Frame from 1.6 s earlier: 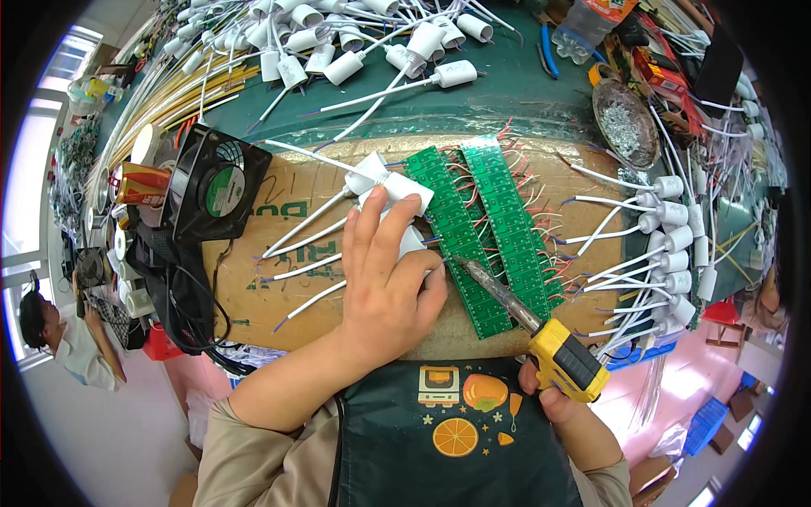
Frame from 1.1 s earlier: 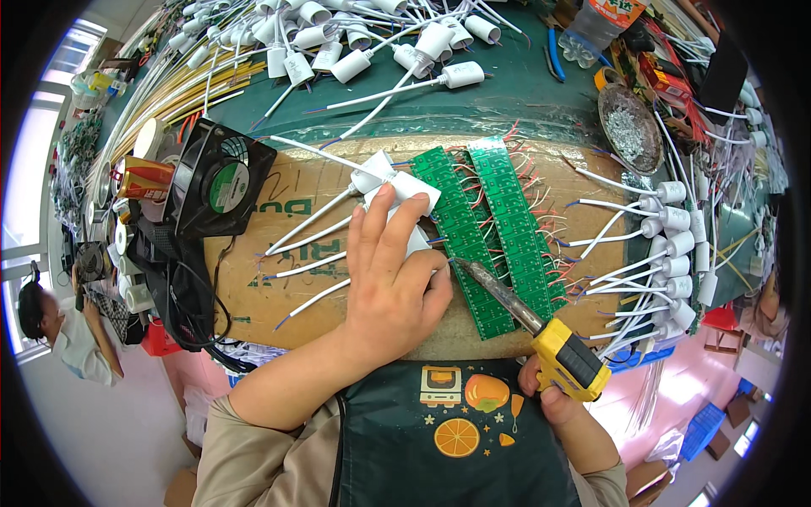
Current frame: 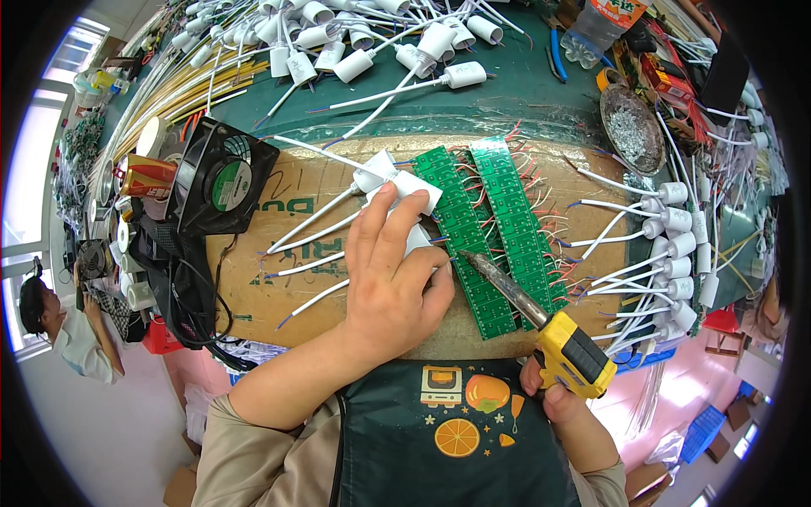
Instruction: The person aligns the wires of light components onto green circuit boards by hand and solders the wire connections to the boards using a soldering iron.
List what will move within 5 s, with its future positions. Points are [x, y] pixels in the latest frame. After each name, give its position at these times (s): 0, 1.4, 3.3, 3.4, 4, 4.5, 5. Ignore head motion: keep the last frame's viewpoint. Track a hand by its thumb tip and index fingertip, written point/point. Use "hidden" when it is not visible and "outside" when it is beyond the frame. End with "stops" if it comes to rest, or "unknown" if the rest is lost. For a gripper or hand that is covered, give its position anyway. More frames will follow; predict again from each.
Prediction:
yellow soldering iron gun: [561, 340] [567, 336] [553, 340] [552, 340] [557, 341] [557, 339] [589, 331]
right hand: [548, 395]/[534, 350] [554, 396]/[538, 354] [536, 390]/[530, 373] [535, 390]/[530, 373] [537, 390]/[530, 367] [537, 389]/[531, 370] [569, 390]/[557, 336]

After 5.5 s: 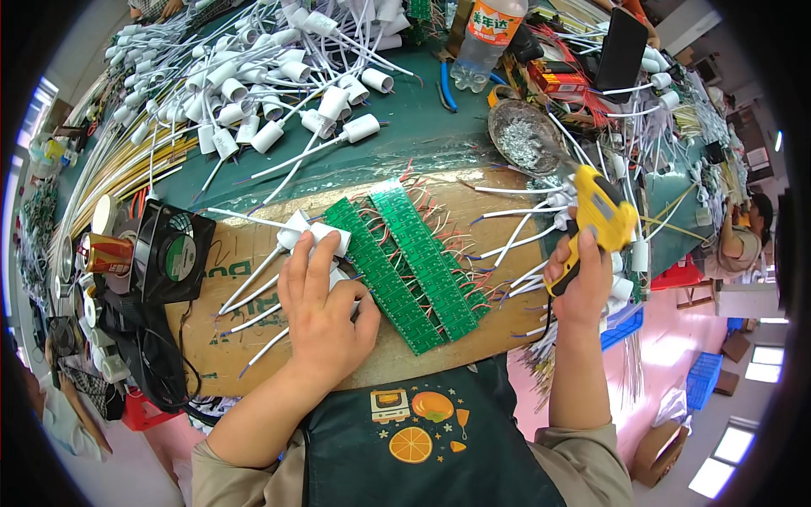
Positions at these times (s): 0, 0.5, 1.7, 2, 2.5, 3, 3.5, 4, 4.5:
yellow soldering iron gun: [596, 203] [540, 292] [534, 287] [536, 288] [536, 316] [511, 350] [505, 355] [502, 360] [500, 362]
white lamp socket with cable: [361, 128] [361, 128] [369, 128] [345, 167] [351, 318] hidden hidden hidden hidden
left hand: [360, 298]/[358, 297] [363, 297]/[361, 293] [360, 144]/[377, 110] [344, 198]/[373, 164] [364, 336]/[371, 321] [374, 321]/[372, 311] [374, 315]/[370, 312] [374, 313]/[372, 308] unknown
right hand: [587, 242]/[579, 219] [531, 347]/[510, 293] [522, 345]/[504, 289] [522, 346]/[504, 290] [523, 373]/[501, 312] [498, 406]/[483, 358] [494, 401]/[486, 381] [493, 405]/[489, 397] [490, 407]/[487, 398]

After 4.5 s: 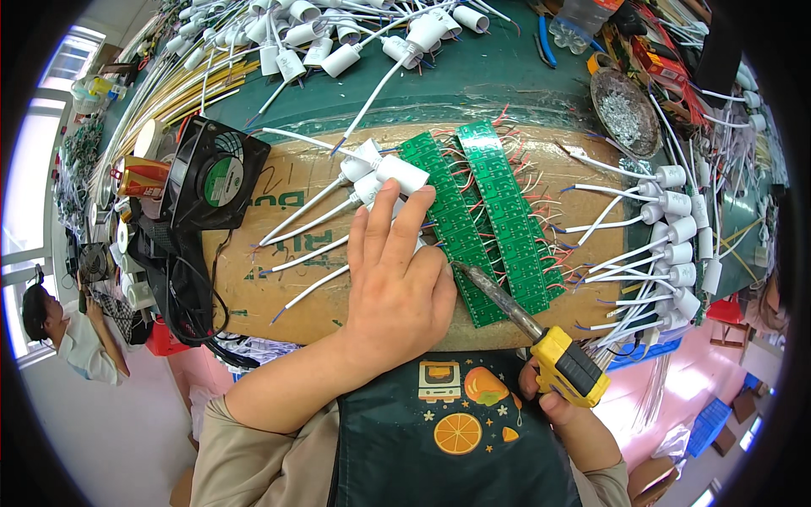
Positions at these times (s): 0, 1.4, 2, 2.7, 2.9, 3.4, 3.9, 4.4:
yellow soldering iron gun: [554, 351] [554, 344] [609, 315] [601, 317] [601, 315] [595, 315] [594, 305] [597, 307]
white lamp socket with cable: hidden hidden hidden [430, 282] [406, 266] stops
white lamp socket with cable: [427, 33] [427, 33] [427, 33] [427, 33] [427, 33] [427, 33] [442, 26] [406, 44]
right hand: [532, 399]/[530, 387] [533, 398]/[527, 371] [582, 377]/[568, 307] [571, 374]/[565, 304] [572, 374]/[565, 303] stops

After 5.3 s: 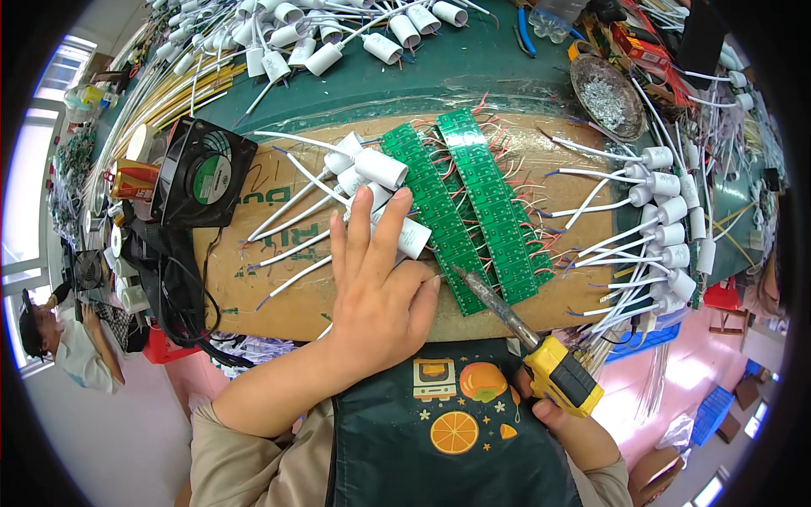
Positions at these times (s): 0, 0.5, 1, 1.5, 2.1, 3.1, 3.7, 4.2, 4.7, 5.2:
yellow soldering iron gun: [547, 361] [547, 358] [550, 357] [555, 357] [552, 356] [568, 351] [572, 342] [573, 336] [572, 336] [580, 338]
white lamp socket with cable: [323, 58] [323, 58] [323, 58] [323, 58] [323, 58] [323, 58] [323, 58] [323, 58] [327, 57] [29, 229]
left hand: [423, 281]/[420, 277] [427, 275]/[419, 275] [426, 277]/[421, 275] [427, 277]/[420, 274] [427, 276]/[422, 273] [425, 275]/[423, 269] [421, 296]/[428, 261] [404, 277]/[440, 221] [326, 72]/[328, 39] unknown
right hand: [526, 409]/[523, 389] [527, 407]/[522, 387] [528, 406]/[527, 382] [535, 408]/[528, 373] [532, 405]/[527, 375] [539, 402]/[533, 367] [542, 397]/[536, 360] [549, 391]/[536, 351] [543, 390]/[542, 345] [549, 393]/[554, 333]

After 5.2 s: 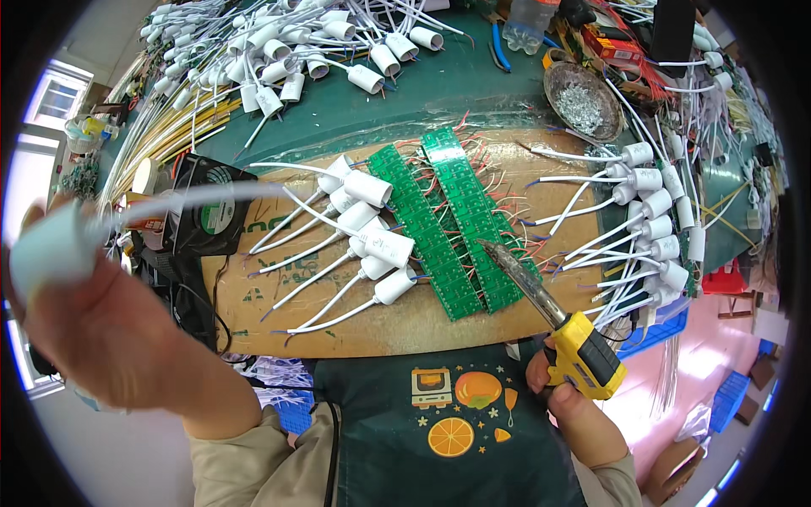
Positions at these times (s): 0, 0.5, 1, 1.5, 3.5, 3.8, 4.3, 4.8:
yellow soldering iron gun: [575, 338] [567, 352] [558, 355] [556, 358] [549, 366] [556, 368] [548, 365] [559, 361]
white lamp socket with cable: [57, 251] [256, 290] [408, 301] [411, 306] stops
left hand: [49, 283]/[18, 222] [409, 325]/[430, 306] [405, 323]/[417, 292] [412, 330]/[426, 297] [417, 326]/[434, 299] stops
right hand: [549, 394]/[550, 336] [538, 404]/[540, 358] [536, 406]/[530, 373] [535, 406]/[528, 383] [531, 412]/[527, 389] [535, 418]/[530, 385] [535, 413]/[529, 384] [541, 414]/[530, 368]

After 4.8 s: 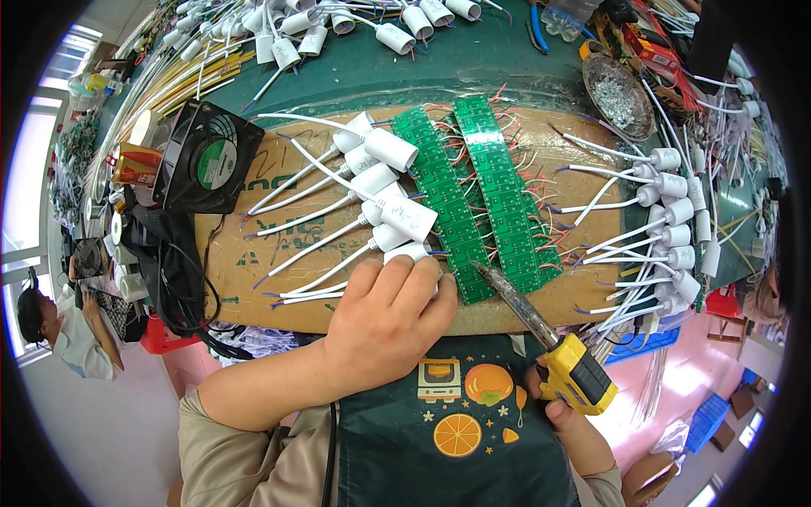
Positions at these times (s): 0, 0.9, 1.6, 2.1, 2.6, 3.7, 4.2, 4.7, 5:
yellow soldering iron gun: [566, 359] [574, 348] [587, 350] [571, 359] [559, 371] [550, 372] stops
white lamp socket with cable: [395, 38] [395, 38] [491, 44] [425, 291] [419, 279] hidden hidden hidden hidden
left hand: [427, 309]/[446, 283] [395, 146]/[410, 103] [462, 85]/[513, 63] [427, 316]/[451, 302] [432, 302]/[446, 294] stops
right hand: [544, 413]/[535, 363] [553, 403]/[540, 351] [565, 407]/[555, 339] [549, 413]/[543, 359] [540, 416]/[535, 392] [534, 414]/[531, 403] stops

